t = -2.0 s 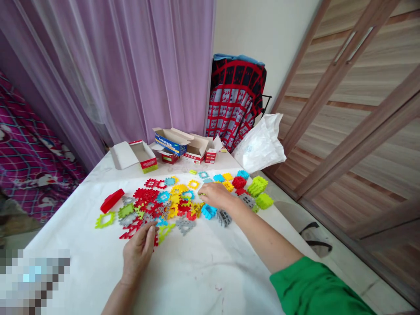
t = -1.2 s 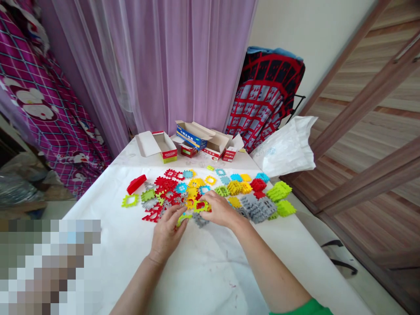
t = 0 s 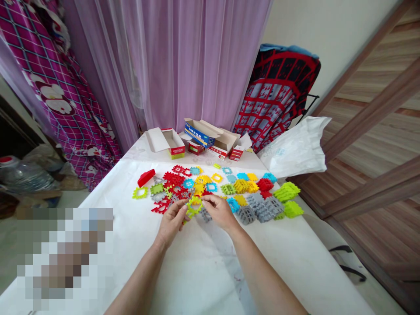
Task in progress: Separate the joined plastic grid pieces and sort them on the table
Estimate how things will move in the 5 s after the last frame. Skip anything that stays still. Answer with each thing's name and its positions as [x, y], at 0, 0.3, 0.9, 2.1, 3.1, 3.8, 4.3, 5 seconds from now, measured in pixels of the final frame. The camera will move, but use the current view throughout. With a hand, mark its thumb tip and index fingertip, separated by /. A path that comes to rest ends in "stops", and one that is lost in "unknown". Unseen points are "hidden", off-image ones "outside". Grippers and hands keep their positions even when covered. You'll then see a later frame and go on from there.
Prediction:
lime green square frame piece: [195, 206] [196, 207] [201, 218] [292, 186] [289, 189] stops
yellow solid square piece: hidden hidden hidden hidden [201, 189] [198, 193] [192, 197] [193, 207]
left hand: [189, 206]/[188, 204] [191, 208]/[190, 212] [197, 211]/[196, 216] [193, 209]/[193, 208] [178, 202]/[179, 202] [168, 199]/[171, 200] [182, 205]/[181, 199] [186, 209]/[190, 205]
right hand: [203, 202]/[198, 201] [202, 201]/[197, 198] [208, 215]/[205, 210] [296, 189]/[305, 182] [225, 191]/[221, 188] [198, 199]/[197, 186] [194, 204]/[189, 189] [197, 202]/[196, 201]

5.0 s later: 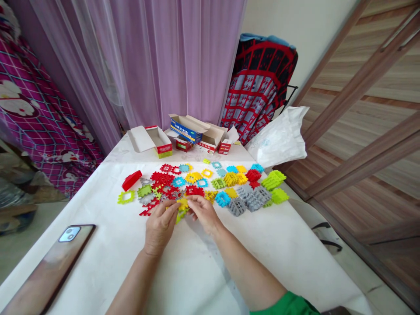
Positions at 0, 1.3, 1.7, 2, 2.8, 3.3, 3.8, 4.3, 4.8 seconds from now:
yellow solid square piece: [183, 207] [192, 208] [191, 212] [216, 187] [232, 189] [232, 193] stops
left hand: [176, 209]/[180, 205] [178, 211]/[182, 205] [189, 213]/[185, 214] [182, 208]/[183, 206] [182, 208]/[182, 207] [175, 205]/[175, 205] [154, 202]/[154, 197] [158, 203]/[159, 198] [148, 203]/[150, 197]
right hand: [187, 201]/[187, 199] [198, 208]/[198, 202] [190, 225]/[191, 205] [213, 195]/[220, 188] [229, 192]/[241, 188] [235, 187]/[234, 191] [189, 202]/[189, 200] [191, 194]/[188, 195] [197, 192]/[193, 192]

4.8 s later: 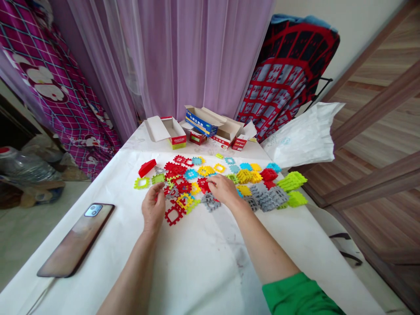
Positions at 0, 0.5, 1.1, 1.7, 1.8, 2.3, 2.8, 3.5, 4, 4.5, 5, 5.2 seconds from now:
red square grid piece: hidden hidden [188, 188] [192, 188] [191, 190] [192, 193] [259, 152] [272, 171] stops
red square grid piece: hidden hidden hidden hidden hidden hidden [176, 166] [176, 166] [176, 166] [173, 168] [183, 182] [185, 188]
left hand: [162, 190]/[164, 184] [162, 190]/[163, 184] [171, 193]/[173, 187] [177, 191]/[177, 187] [181, 191]/[181, 190] [187, 194]/[185, 197] [181, 190]/[182, 190] [179, 189]/[179, 190] [163, 184]/[169, 189] [156, 183]/[164, 187] [176, 186]/[176, 186] [183, 191]/[182, 195]
right hand: [210, 184]/[205, 184] [190, 194]/[186, 192] [189, 196]/[188, 189] [198, 180]/[192, 181] [196, 183]/[190, 184] [197, 201]/[192, 186] [257, 159]/[264, 157] [271, 171]/[282, 170] [228, 165]/[228, 163] [176, 173]/[174, 169] [186, 181]/[184, 178] [189, 187]/[185, 184]

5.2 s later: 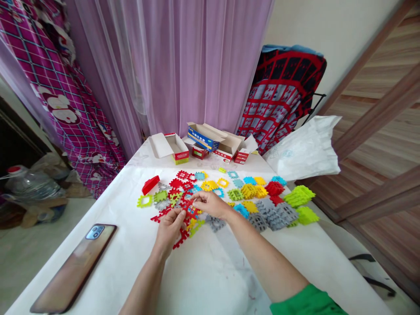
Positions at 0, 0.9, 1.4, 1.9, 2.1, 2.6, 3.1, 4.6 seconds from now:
red square grid piece: [190, 207] [280, 179] [277, 185] [275, 187] stops
red square grid piece: hidden [184, 174] [184, 174] [184, 174] [184, 174] [181, 174] [187, 181] [213, 223]
left hand: [187, 210]/[186, 214] [188, 210]/[189, 212] [187, 211]/[186, 212] [174, 206]/[177, 209] [166, 205]/[172, 208] [165, 202]/[172, 206] [171, 202]/[174, 204] [215, 224]/[210, 229]
right hand: [193, 205]/[189, 201] [280, 180]/[288, 179] [278, 185]/[287, 184] [249, 175]/[249, 170] [209, 181]/[207, 175] [181, 180]/[182, 176] [192, 175]/[190, 180] [218, 220]/[211, 212]

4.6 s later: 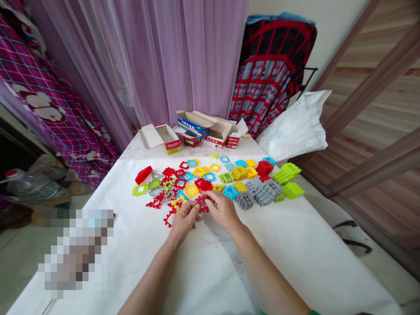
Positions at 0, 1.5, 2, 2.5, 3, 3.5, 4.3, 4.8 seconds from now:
red square grid piece: [203, 203] [268, 164] stops
red square grid piece: hidden hidden hidden [182, 184] [182, 184] [181, 182] [204, 194] [206, 199]
left hand: [204, 204]/[201, 208] [202, 206]/[203, 207] [201, 206]/[203, 209] [197, 207]/[201, 211] [197, 205]/[201, 211] [185, 188]/[184, 186] [198, 193]/[195, 197] [202, 198]/[199, 196]
right hand: [209, 200]/[202, 194] [272, 169]/[266, 154] [225, 178]/[219, 170] [208, 209]/[201, 208] [209, 203]/[203, 202] [211, 198]/[206, 198] [205, 203]/[208, 188] [214, 198]/[205, 190]

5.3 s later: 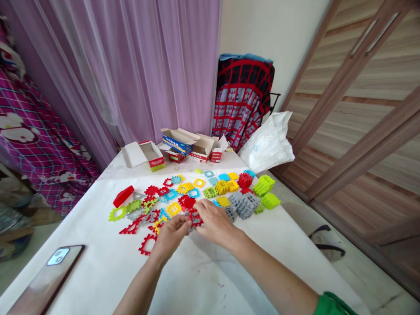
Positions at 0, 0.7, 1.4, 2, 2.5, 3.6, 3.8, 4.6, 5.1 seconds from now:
red square grid piece: [194, 217] [246, 175] [244, 177] stops
red square frame piece: hidden [163, 191] [163, 191] [162, 192] [159, 207] [204, 178] [198, 182] [197, 182] hidden
red square frame piece: hidden hidden hidden hidden hidden hidden hidden [185, 202] [189, 193]
left hand: [193, 220]/[190, 222] [162, 235]/[162, 227] [153, 221]/[154, 216] [142, 217]/[144, 212] [151, 217]/[152, 212] [146, 216]/[153, 218] stops
right hand: [200, 222]/[195, 211] [251, 181]/[243, 171] [224, 177]/[218, 173] [165, 196]/[161, 195] [162, 202]/[157, 203] [205, 177]/[205, 174] [204, 186]/[200, 181] [184, 209]/[182, 202] [189, 189]/[186, 193]

